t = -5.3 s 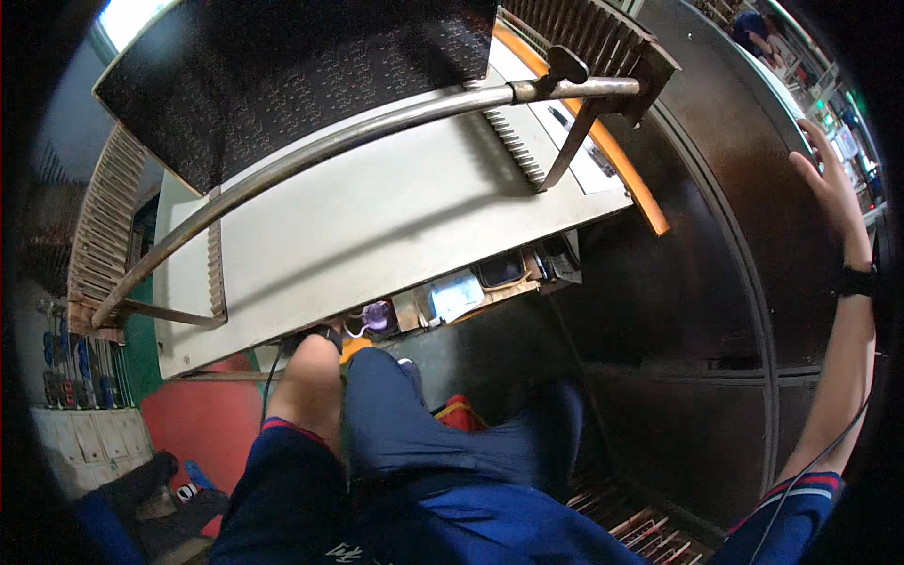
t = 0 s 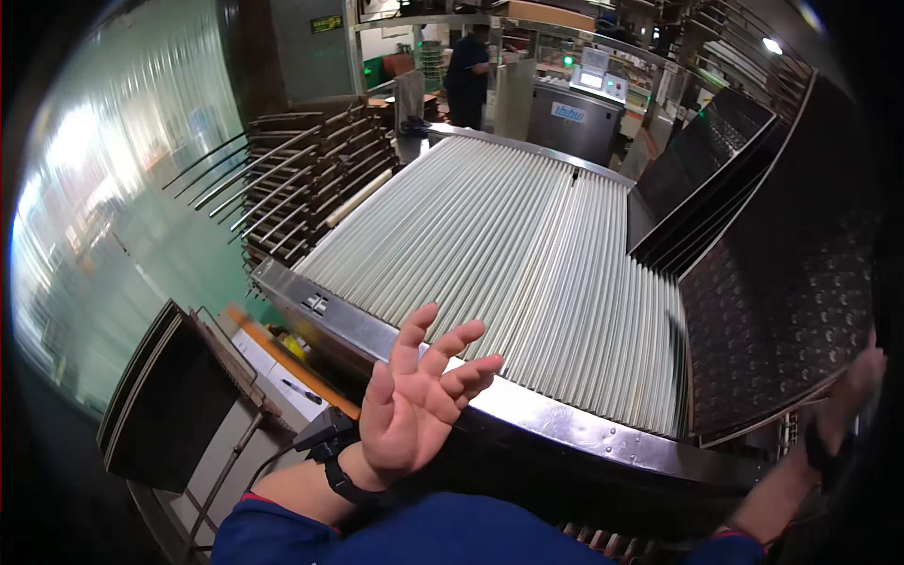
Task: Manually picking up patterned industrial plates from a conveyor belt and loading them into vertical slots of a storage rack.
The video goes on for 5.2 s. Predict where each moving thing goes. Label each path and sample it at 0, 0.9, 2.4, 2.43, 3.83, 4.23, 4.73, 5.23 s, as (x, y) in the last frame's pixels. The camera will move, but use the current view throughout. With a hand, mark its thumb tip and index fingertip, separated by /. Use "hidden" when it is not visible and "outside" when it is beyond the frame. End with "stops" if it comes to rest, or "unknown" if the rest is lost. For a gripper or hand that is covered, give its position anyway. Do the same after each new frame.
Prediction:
bunch of dark patterned plates: (784, 297) hidden (89, 372) (89, 373) (133, 380) (130, 402) (141, 402) (158, 406)
left hand: (368, 360)/(428, 305) (230, 415)/(222, 383) (93, 473)/(94, 465) (92, 478)/(92, 470) (105, 479)/(100, 475) unknown

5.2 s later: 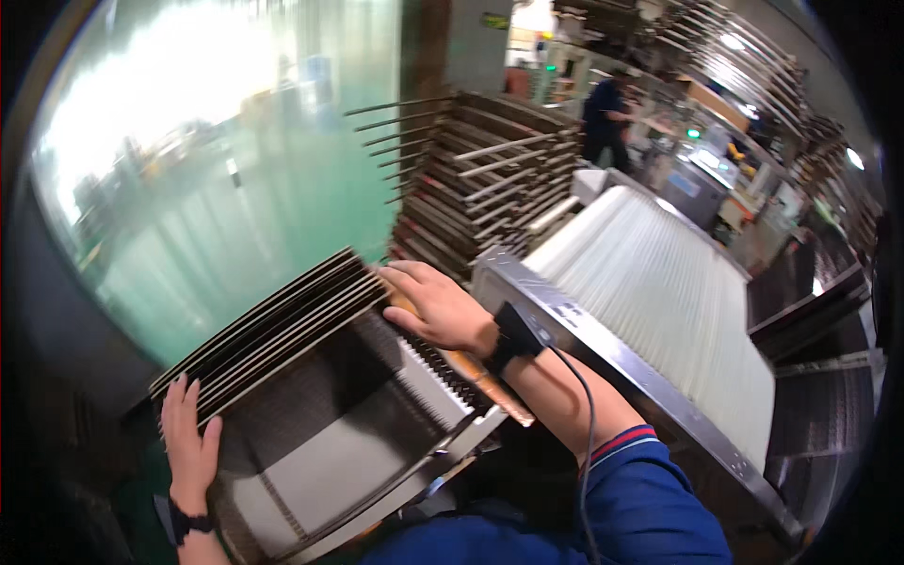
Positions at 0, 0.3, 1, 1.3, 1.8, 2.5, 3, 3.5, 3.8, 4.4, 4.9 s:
bunch of dark patterned plates: (290, 367) (330, 341) (330, 341) (330, 341) (330, 341) (330, 341) (330, 341) hidden hidden hidden hidden
bunch of dark patterned plates: (805, 294) (805, 294) (813, 304) (813, 297) (812, 272) (746, 193) (717, 255) (237, 407) (177, 371) (163, 352) (173, 355)
left hand: (214, 423)/(195, 386) (319, 423)/(314, 394) (639, 356)/(641, 333) (650, 353)/(651, 336) (643, 352)/(641, 340) (549, 277)/(559, 275) (410, 397)/(413, 363) (164, 478)/(167, 465) (125, 453)/(123, 440) (95, 437)/(95, 426) (113, 450)/(105, 428)
right hand: (398, 312)/(394, 269) (700, 281)/(715, 277) (855, 303)/(864, 326) (854, 280)/(863, 299) (846, 238)/(846, 241) (820, 212)/(816, 201) (792, 173)/(780, 151) (615, 227)/(589, 168) (465, 284)/(449, 247) (474, 261)/(459, 239) (453, 259)/(433, 234)

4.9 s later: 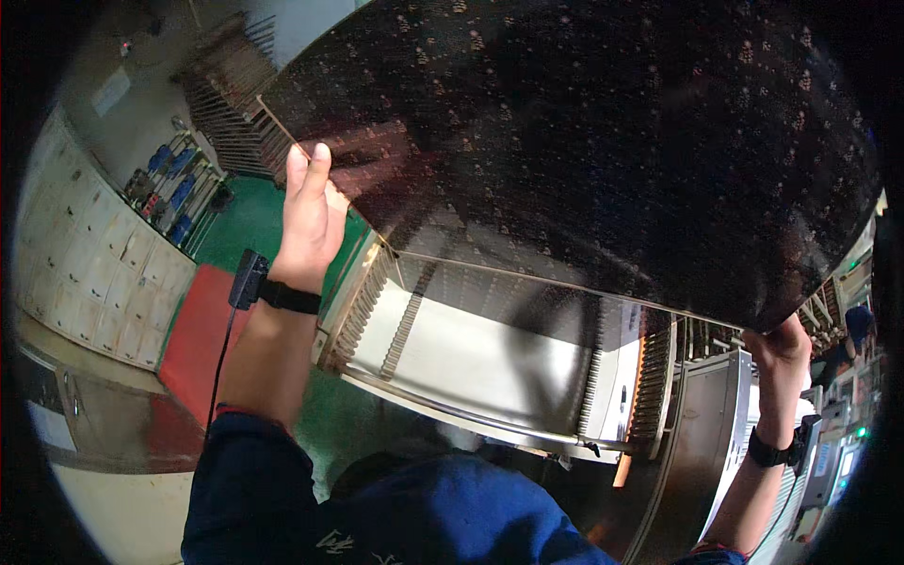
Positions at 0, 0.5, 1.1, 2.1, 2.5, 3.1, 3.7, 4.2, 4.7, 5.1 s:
bunch of dark patterned plates: (579, 155) (569, 163) (551, 172) (590, 194) (547, 181) (601, 212) (561, 201) (575, 208) (596, 227) (566, 206)
left hand: (321, 145)/(330, 123) (330, 151)/(338, 130) (342, 138)/(340, 125) (354, 151)/(352, 143) (335, 152)/(335, 132) (338, 167)/(336, 154) (364, 166)/(356, 153) (322, 173)/(323, 165) (341, 172)/(339, 162) (347, 174)/(340, 170)
right hand: (755, 335)/(762, 303) (737, 331)/(746, 309) (712, 319)/(719, 316) (695, 331)/(715, 320) (705, 342)/(715, 331) (677, 335)/(687, 327) (691, 347)/(711, 338) (682, 342)/(697, 340) (672, 342)/(683, 335) (685, 348)/(707, 341)

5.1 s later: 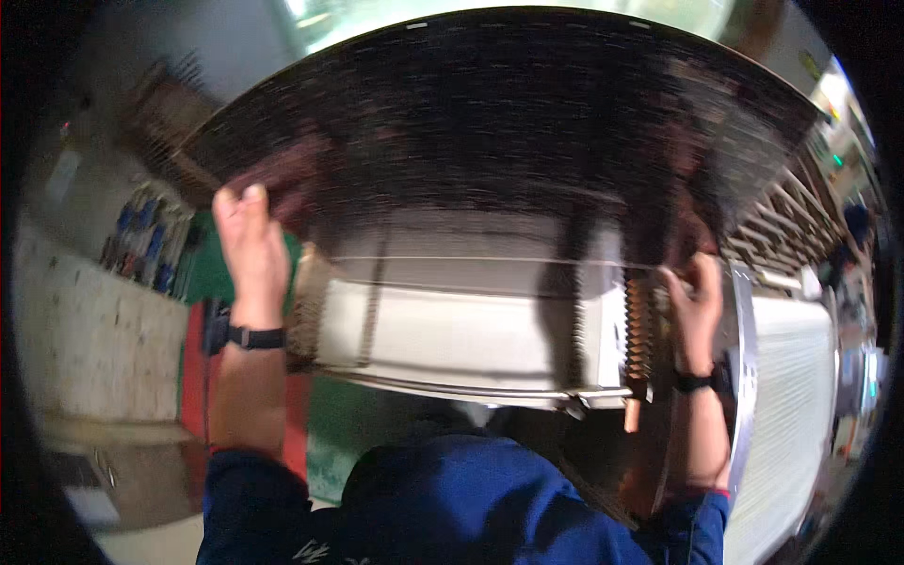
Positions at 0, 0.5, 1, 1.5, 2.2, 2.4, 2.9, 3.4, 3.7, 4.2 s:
bunch of dark patterned plates: (487, 148) (495, 154) (523, 171) (474, 167) (507, 173) (486, 184) (500, 202) (513, 243) stops
left hand: (256, 184)/(252, 181) (230, 197)/(229, 184) (248, 195)/(247, 176) (258, 195)/(254, 178) (238, 208)/(243, 193) (265, 213)/(262, 204) (248, 222)/(242, 204) (259, 249)/(255, 231) (473, 305)/(470, 291) (631, 404)/(639, 394)
right hand: (669, 274)/(692, 262) (665, 275)/(682, 274) (650, 280)/(661, 271) (678, 289)/(693, 285) (649, 286)/(658, 273) (671, 292)/(690, 279) (659, 291)/(663, 286) (672, 299)/(677, 291) (721, 373)/(726, 364) unknown

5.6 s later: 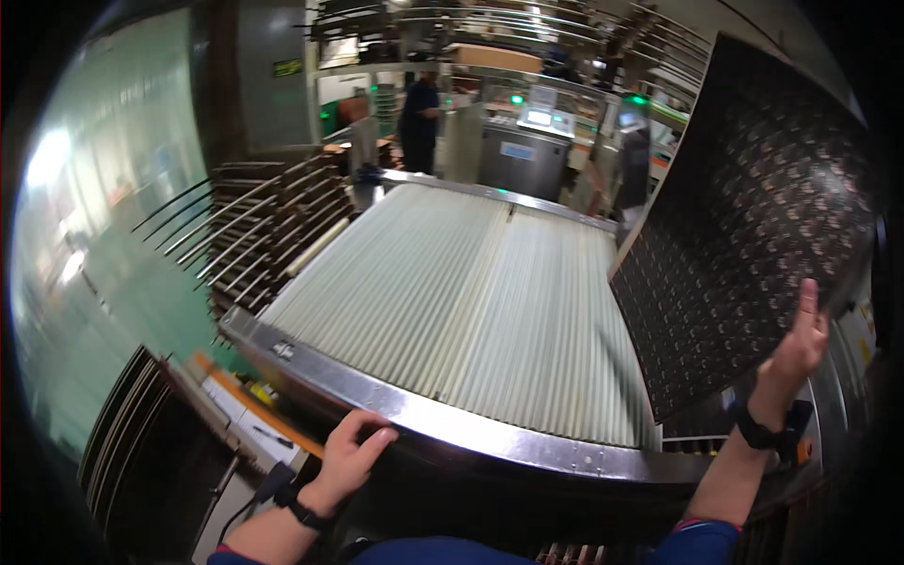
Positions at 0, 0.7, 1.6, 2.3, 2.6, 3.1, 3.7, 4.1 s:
bunch of dark patterned plates: (734, 233) (175, 301) (110, 431) (119, 423) (121, 447) (126, 452) (162, 470) (162, 470)
left hand: (388, 434)/(387, 423) (130, 482)/(122, 463) unknown
right hand: (813, 282)/(802, 272) (436, 196)/(422, 151) (193, 364)/(192, 354) (196, 394)/(200, 385) (203, 395)/(206, 386) (218, 390)/(221, 383) (252, 349)/(250, 345) (659, 338)/(673, 332)

